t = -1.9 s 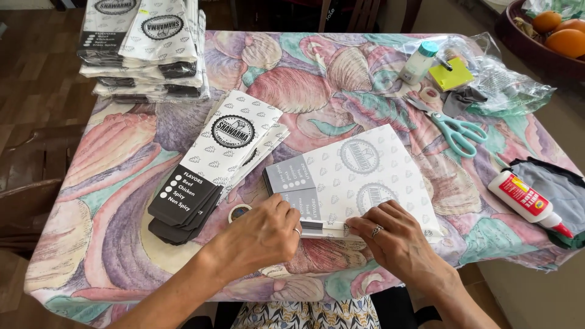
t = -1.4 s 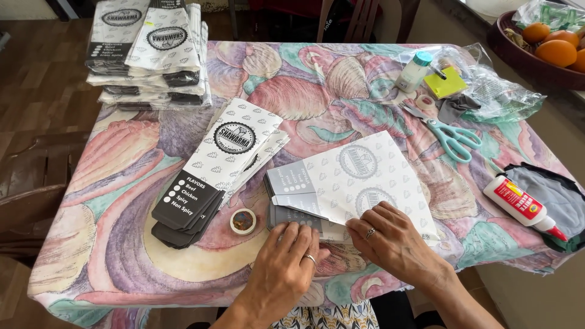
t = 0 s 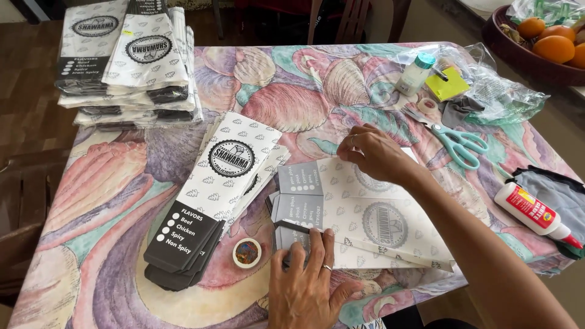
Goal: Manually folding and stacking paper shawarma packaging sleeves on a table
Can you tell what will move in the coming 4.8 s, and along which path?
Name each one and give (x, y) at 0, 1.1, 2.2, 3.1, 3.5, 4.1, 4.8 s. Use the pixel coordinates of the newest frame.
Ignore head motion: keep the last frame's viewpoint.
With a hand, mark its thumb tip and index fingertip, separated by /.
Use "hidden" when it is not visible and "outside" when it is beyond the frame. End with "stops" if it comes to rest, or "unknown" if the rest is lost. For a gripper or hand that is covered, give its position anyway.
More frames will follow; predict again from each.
printed shawarma paper sleeve: (358, 208) (361, 222) (366, 223) (359, 220) (358, 215) (367, 212) (356, 217)
left hand: (360, 281)/(327, 230) (302, 245)/(302, 248) (289, 234)/(316, 228) (312, 241)/(314, 253) (378, 305)/(353, 226) (363, 291)/(344, 223) (348, 275)/(351, 229)
right hand: (340, 153)/(340, 154) (349, 246)/(343, 247) (426, 269)/(420, 255) (433, 266)/(408, 250) (438, 254)/(401, 248) (286, 225)/(258, 215) (307, 206)/(295, 195)

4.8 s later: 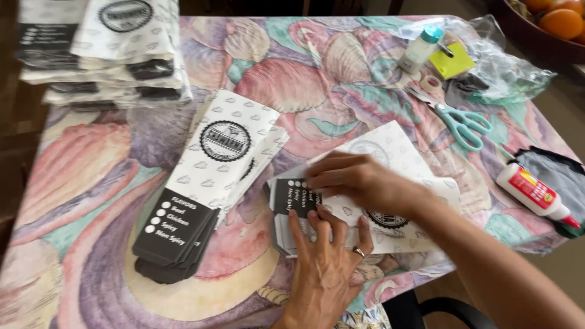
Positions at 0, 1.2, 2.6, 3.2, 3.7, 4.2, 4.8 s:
small tape roll: hidden (459, 182) (446, 162) (289, 184) (471, 179) stops
stack of flat unfolded sleeve sheets: (370, 155) (370, 155) (370, 155) (370, 155) (370, 155) (370, 155) (366, 194)
printed shawarma paper sleeve: (366, 206) (365, 208) (365, 205) (365, 205) (366, 202) (313, 160) (203, 171)
left hand: (358, 264)/(361, 219) (362, 295)/(361, 224) (388, 271)/(387, 228) (385, 266)/(387, 225) (357, 235)/(385, 215) (275, 150)/(285, 127) (322, 261)/(278, 188)
right hand: (317, 196)/(305, 185) (454, 195)/(448, 175) (446, 179)/(450, 164) (288, 200)/(284, 188) (466, 193)/(468, 182) (469, 194)/(474, 174) (433, 191)/(431, 183)

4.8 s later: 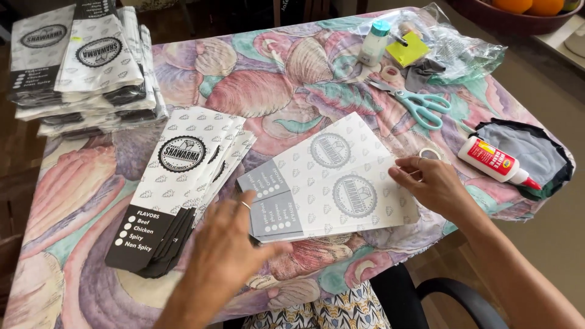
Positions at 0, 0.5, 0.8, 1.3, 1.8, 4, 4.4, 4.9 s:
teal-handled scissors: (414, 102) (414, 102) (414, 102) (414, 102) hidden (421, 112) (157, 47) (73, 49)
stack of flat unfolded sleeve sheets: (331, 183) (335, 183) (337, 182) (346, 189) (296, 78) (86, 56) stops
left hand: (292, 248)/(247, 187) (282, 248)/(250, 182) (283, 247)/(250, 184) (284, 251)/(248, 189) (230, 249)/(228, 230) (251, 253)/(245, 232) (266, 246)/(241, 224) unknown
right hand: (392, 173)/(394, 166) (383, 166)/(393, 180) (388, 167)/(399, 176) (388, 175)/(379, 165) (366, 54)/(361, 51) (419, 107)/(420, 105) (175, 49)/(178, 46) (95, 67)/(105, 59)

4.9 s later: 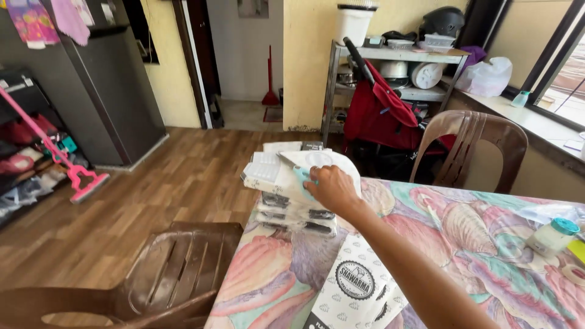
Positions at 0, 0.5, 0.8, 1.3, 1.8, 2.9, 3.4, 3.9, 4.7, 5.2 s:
printed shawarma paper sleeve: (347, 294) (347, 294) (349, 288) (348, 290) (346, 290) (471, 298) (468, 314) (466, 315) (454, 328) (454, 328)
printed shawarma paper sleeve: hidden hidden hidden hidden hidden hidden hidden hidden (515, 266) (492, 318)
right hand: (308, 186)/(314, 183) (330, 209)/(329, 197) (393, 261)/(384, 241) (473, 315)/(459, 296) outside/(515, 322) (549, 293)/(529, 288) (543, 308)/(531, 295) (540, 307)/(536, 302) outside (559, 314)/(556, 309)

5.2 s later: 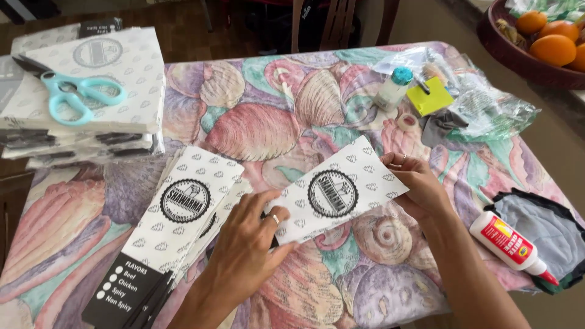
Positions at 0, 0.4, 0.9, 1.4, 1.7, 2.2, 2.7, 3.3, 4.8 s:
printed shawarma paper sleeve: (287, 219) (287, 219) (287, 219) (287, 219) (287, 219) (287, 219) (287, 219) (290, 223) (286, 292)
printed shawarma paper sleeve: (320, 199) (315, 277) (301, 313) (459, 312) (308, 328) (298, 328) (374, 263) (289, 324) outside
left hand: (295, 247)/(286, 216) (280, 296)/(277, 287) (288, 307)/(272, 301) (284, 290)/(279, 275) (261, 321)/(262, 310) (267, 305)/(269, 287) (268, 327)/(265, 302) (277, 270)/(264, 230) (255, 322)/(258, 251)
right hand: (381, 173)/(379, 169) (389, 241)/(387, 223) (316, 307)/(315, 292) outside/(535, 306) (384, 309)/(378, 296) (338, 305)/(331, 289) (462, 283)/(453, 274) outside/(308, 302) (376, 237)/(377, 222)

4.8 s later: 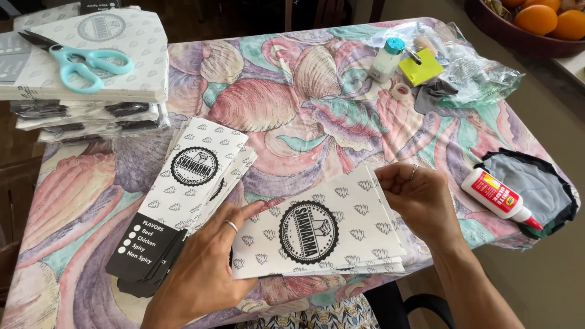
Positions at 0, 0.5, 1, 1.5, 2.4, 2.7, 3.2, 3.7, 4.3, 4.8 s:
printed shawarma paper sleeve: (291, 237) (273, 247) (249, 208) stops
printed shawarma paper sleeve: hidden (379, 206) (438, 155) (375, 204) (357, 254) (350, 266) (378, 241) (404, 217) (325, 240) (330, 247)
left hand: (263, 270)/(263, 204) (241, 283)/(246, 224) (300, 230)/(262, 165) (308, 220)/(300, 217) (290, 227)/(286, 225) (320, 265)/(306, 250) (282, 207)/(281, 202) (286, 268)/(296, 257) (285, 285)/(266, 257) (292, 285)/(286, 240)
right hand: (372, 192)/(373, 178) (395, 189)/(398, 179) (527, 164)/(524, 150) (452, 190)/(448, 171) (349, 301)/(345, 284) (350, 289)/(342, 266) unknown

